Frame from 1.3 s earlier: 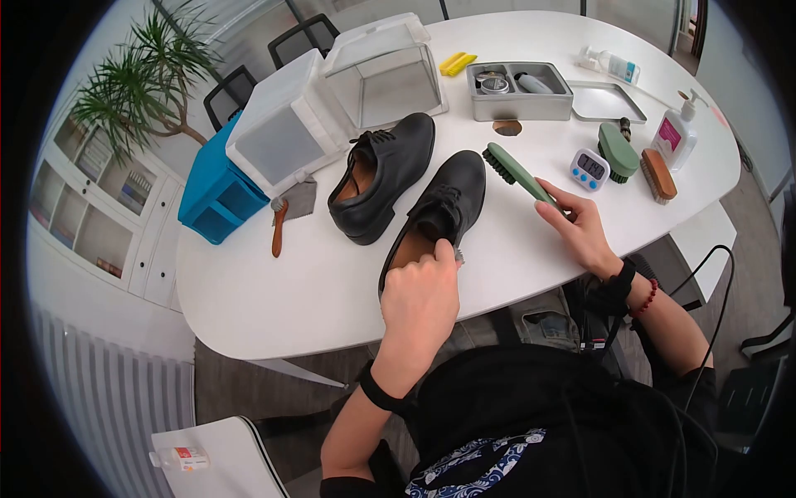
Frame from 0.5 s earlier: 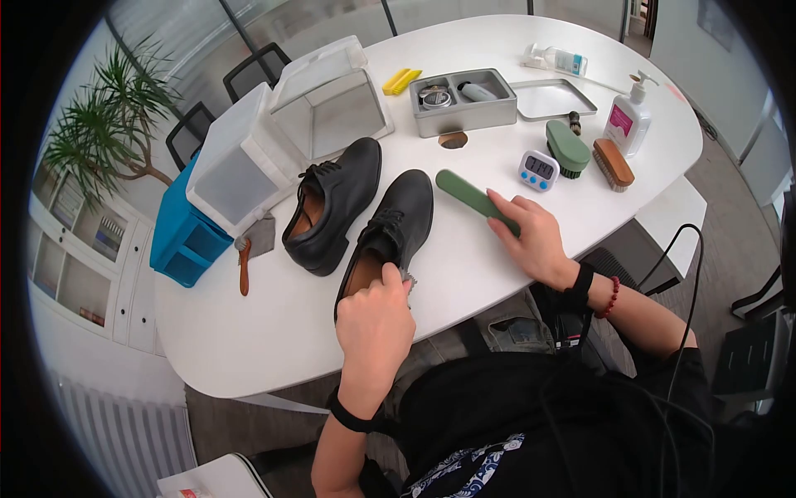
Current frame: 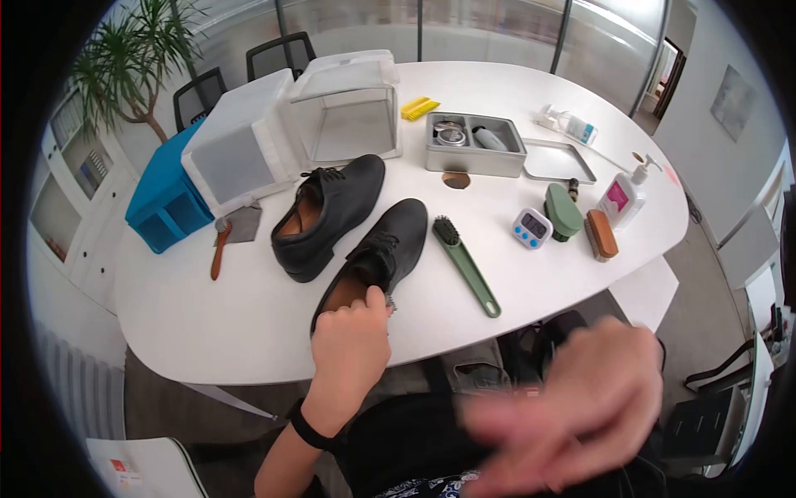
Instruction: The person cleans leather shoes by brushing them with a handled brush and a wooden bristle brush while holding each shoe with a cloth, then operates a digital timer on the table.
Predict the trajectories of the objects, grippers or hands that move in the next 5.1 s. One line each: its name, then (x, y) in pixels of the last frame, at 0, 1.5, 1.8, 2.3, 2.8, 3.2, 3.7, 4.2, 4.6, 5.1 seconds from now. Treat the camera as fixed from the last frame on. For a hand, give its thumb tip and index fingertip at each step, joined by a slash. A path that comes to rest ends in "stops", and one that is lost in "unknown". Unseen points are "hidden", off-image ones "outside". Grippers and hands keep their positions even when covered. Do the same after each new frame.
right hand: (530, 457)/(472, 412) outside outside outside outside outside outside/(636, 485) outside/(648, 473) outside/(658, 467) outside/(655, 467)

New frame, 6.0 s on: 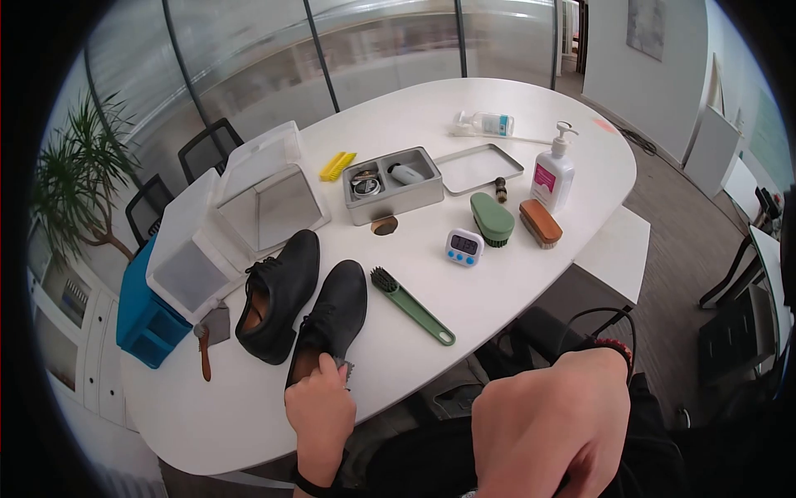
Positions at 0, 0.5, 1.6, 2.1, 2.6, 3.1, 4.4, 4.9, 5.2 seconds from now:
right hand: outside outside outside/(579, 488) outside/(569, 478) outside/(592, 480) outside outside outside outside

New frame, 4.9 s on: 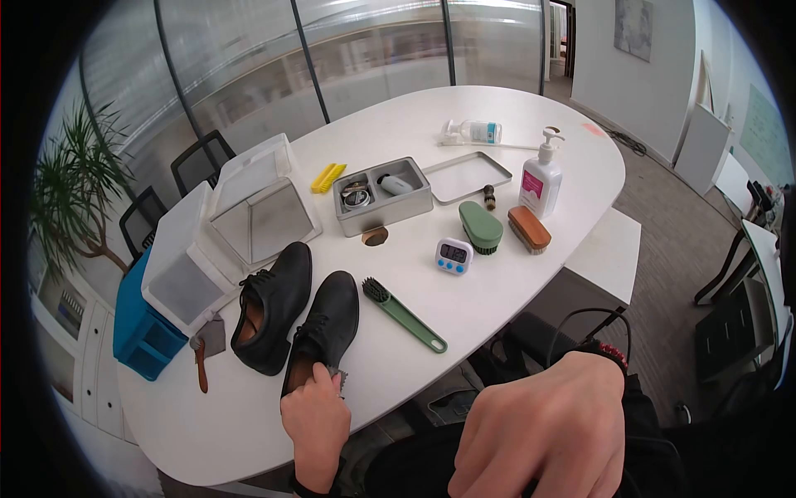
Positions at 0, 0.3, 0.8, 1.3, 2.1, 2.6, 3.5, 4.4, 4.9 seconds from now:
right hand: outside outside outside outside/(552, 485) outside/(559, 489) outside/(558, 467) outside outside outside/(566, 484)

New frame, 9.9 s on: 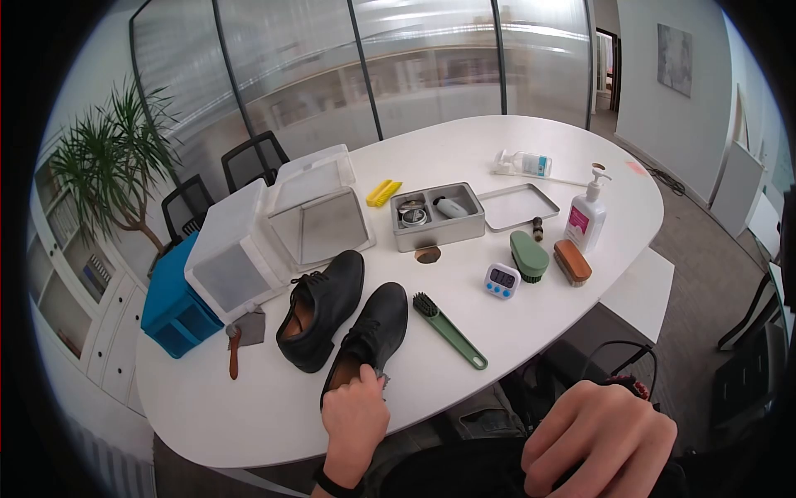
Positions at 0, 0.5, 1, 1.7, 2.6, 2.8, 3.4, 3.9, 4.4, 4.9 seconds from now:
right hand: outside outside outside outside/(603, 476) outside/(619, 477) outside/(630, 465) outside/(609, 495) outside/(613, 482) outside outside

